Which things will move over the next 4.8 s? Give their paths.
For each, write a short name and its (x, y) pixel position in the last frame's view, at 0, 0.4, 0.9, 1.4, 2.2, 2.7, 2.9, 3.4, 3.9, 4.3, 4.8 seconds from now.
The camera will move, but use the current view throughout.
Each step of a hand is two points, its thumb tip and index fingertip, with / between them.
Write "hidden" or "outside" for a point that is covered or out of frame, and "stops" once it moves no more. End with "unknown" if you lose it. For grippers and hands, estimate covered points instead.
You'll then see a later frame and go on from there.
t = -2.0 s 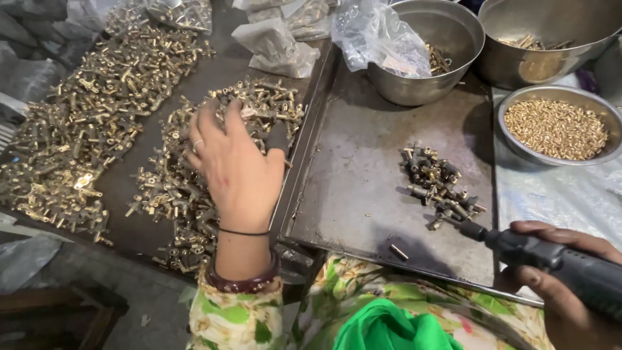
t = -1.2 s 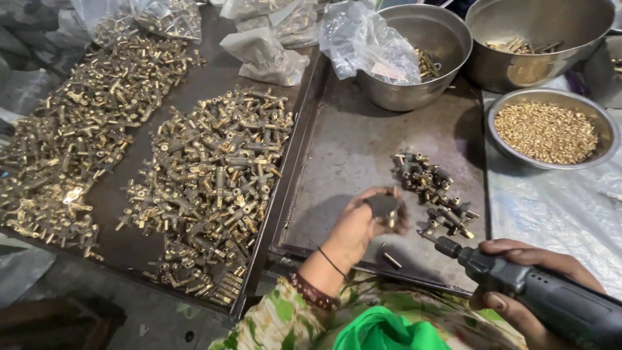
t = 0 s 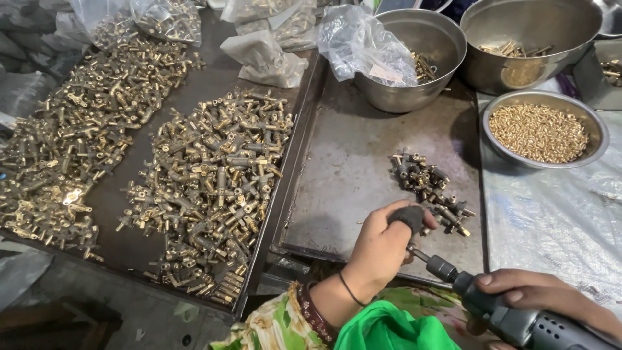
dark grey electric screwdriver: (530, 326) (542, 310) (531, 285) (535, 279) (526, 287) (556, 217) (524, 210) (551, 202) (530, 210) (522, 212) (534, 221)
handful of brass valve fittings: hidden hidden hidden hidden (393, 172) (392, 193) (400, 197) (394, 189) (407, 188) (405, 188) (415, 195)
left hand: (412, 221)/(433, 228) (372, 210)/(393, 213) (374, 202)/(367, 176) (392, 175)/(396, 146) (394, 185)/(392, 177) (393, 214)/(388, 190) (396, 215)/(401, 192) (391, 173)/(400, 173) (401, 164)/(417, 185) (400, 160)/(421, 178) (408, 175)/(426, 181)
right hand: (523, 326)/(511, 295) (493, 314)/(511, 277) (482, 282)/(487, 249) (479, 272)/(485, 248) (470, 279)/(477, 247) (523, 236)/(542, 196) (491, 225)/(502, 190) (521, 218)/(523, 184) (497, 229)/(501, 192) (494, 232)/(503, 194) (507, 243)/(508, 201)

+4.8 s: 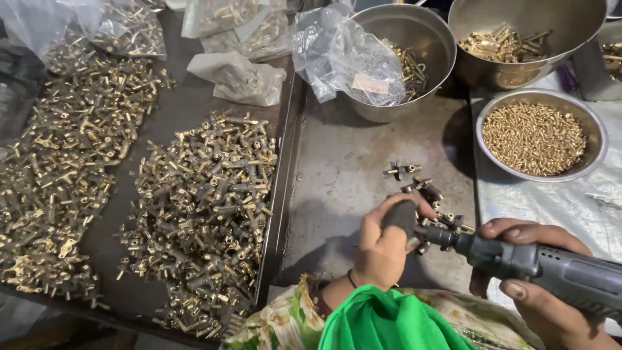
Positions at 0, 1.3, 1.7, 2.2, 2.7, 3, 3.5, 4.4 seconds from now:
dark grey electric screwdriver: (544, 267) (550, 235) (546, 253) (540, 272) (535, 288) (546, 286) (530, 281) (458, 260)
handful of brass valve fittings: hidden (395, 211) (416, 214) (417, 215) (424, 221) (420, 220) (416, 219) (420, 223)
left hand: (407, 208)/(426, 216) (395, 181)/(394, 197) (412, 179)/(426, 208) (414, 184)/(431, 201) (423, 196)/(440, 211) (413, 188)/(433, 208) (412, 188)/(431, 204) (426, 205)/(438, 220)
right hand: (514, 290)/(515, 240) (511, 256)/(519, 212) (515, 273)/(515, 228) (497, 282)/(512, 243) (489, 298)/(501, 262) (499, 290)/(518, 257) (487, 286)/(500, 252) (497, 312)/(470, 291)

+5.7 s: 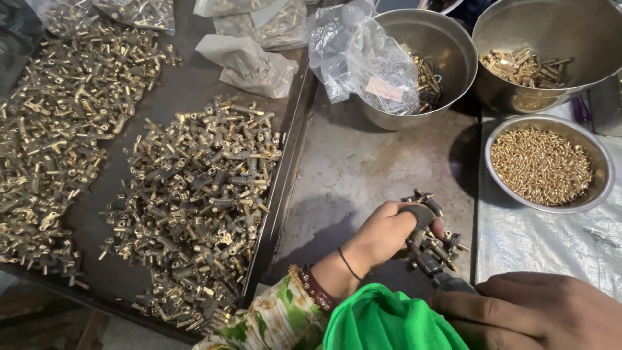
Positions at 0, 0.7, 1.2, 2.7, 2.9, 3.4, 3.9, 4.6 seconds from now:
dark grey electric screwdriver: (453, 287) (518, 311) (503, 316) (545, 274) (550, 277) (549, 273) (554, 281) (548, 286)
handful of brass valve fittings: hidden hidden (407, 216) (422, 230) (424, 231) hidden hidden hidden
handful of brass valve fittings: hidden hidden hidden hidden hidden hidden (399, 209) (420, 225)
left hand: (426, 216)/(439, 234) (259, 163)/(253, 129) (386, 230)/(409, 211) (415, 213)/(435, 210) (414, 225)/(441, 225) (375, 204)/(379, 178) (385, 213)/(402, 205) (422, 196)/(431, 220)
right hand: (478, 340)/(452, 318) (506, 319)/(485, 279) (499, 314)/(475, 282) (529, 297)/(526, 247) (530, 300)/(527, 250) (516, 285)/(539, 245) (519, 291)/(535, 254) (508, 301)/(525, 257)

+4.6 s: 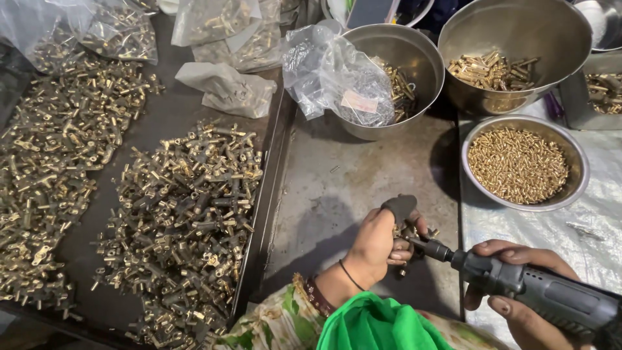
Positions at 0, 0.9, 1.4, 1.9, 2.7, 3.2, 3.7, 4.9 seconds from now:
dark grey electric screwdriver: (530, 287) (512, 321) (527, 302) (513, 310) (525, 294) (513, 324) (513, 332) (515, 297)
handful of brass valve fittings: hidden hidden hidden hidden (408, 232) (411, 236) (415, 246) hidden
left hand: (405, 204)/(416, 227) (413, 217)/(427, 233) (274, 178)/(269, 180) (419, 221)/(403, 198) (410, 203)/(419, 231) (413, 204)/(428, 233) (424, 221)/(436, 240) (378, 222)/(384, 211)
right hand: (493, 304)/(506, 259) (502, 324)/(487, 303) (485, 302)/(503, 273) (480, 313)/(487, 283) (485, 305)/(499, 269) (492, 320)/(498, 295) (516, 338)/(487, 314) (480, 303)/(492, 270)

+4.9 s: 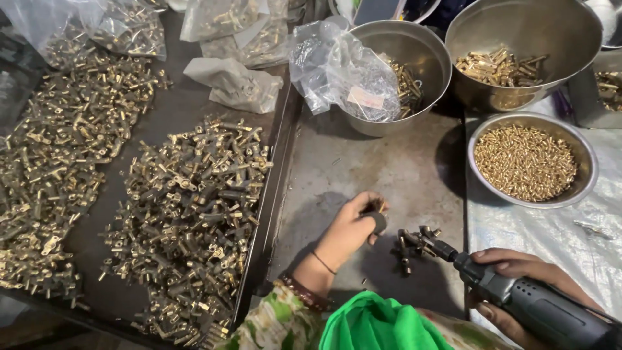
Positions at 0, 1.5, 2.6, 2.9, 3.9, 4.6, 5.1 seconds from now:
dark grey electric screwdriver: (520, 297) (528, 296) (532, 302) (510, 325) (543, 301) (545, 291) (519, 300)
handful of brass valve fittings: (380, 209) (418, 242) (410, 243) (407, 245) hidden hidden hidden
handful of brass valve fittings: hidden hidden hidden hidden (402, 247) (400, 234) (399, 237)
left hand: (382, 220)/(388, 209) (415, 218)/(433, 233) (406, 220)/(427, 225) (409, 216)/(426, 229) (306, 201)/(304, 201) (395, 246)/(395, 233) (404, 211)/(411, 233)
right hand: (484, 301)/(497, 268) (492, 310)/(506, 270) (495, 311)/(512, 273) (519, 324)/(492, 305) (498, 320)/(515, 283) (503, 293)/(522, 259) (486, 308)/(501, 273)

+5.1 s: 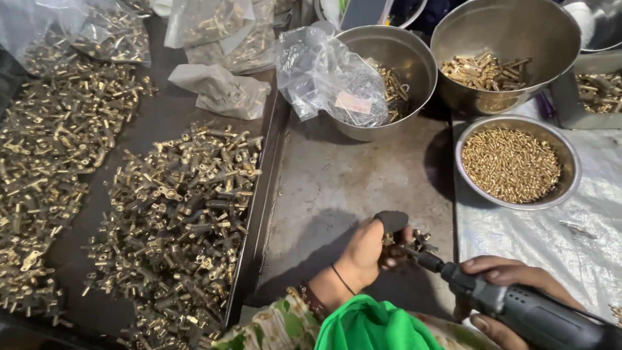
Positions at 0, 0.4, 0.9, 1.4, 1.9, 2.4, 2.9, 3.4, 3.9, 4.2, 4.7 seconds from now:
dark grey electric screwdriver: (510, 304) (515, 305) (518, 307) (515, 304) (452, 310) (450, 294) (474, 296) (517, 282) (518, 296) (485, 318) (481, 323)
handful of brass valve fittings: (420, 241) (420, 241) (420, 241) (420, 241) (426, 239) (405, 232) (385, 220) (404, 233) (406, 237) stops
left hand: (396, 216)/(404, 238) (395, 205)/(414, 239) (405, 219)/(422, 237) (320, 206)/(319, 208) (417, 257)/(444, 248) (408, 247)/(413, 225) (390, 197)/(397, 203) (406, 209)/(422, 229) (402, 208)/(421, 230) (407, 218)/(422, 231) (410, 218)/(423, 232)
right hand: (479, 312)/(492, 277) (482, 315)/(493, 277) (482, 317)/(497, 279) (481, 314)/(491, 278) (447, 314)/(435, 297) (449, 297)/(439, 282) (477, 297)/(459, 281) (484, 289)/(500, 253) (483, 306)/(500, 268) (494, 322)/(478, 304) (491, 327)/(482, 316)

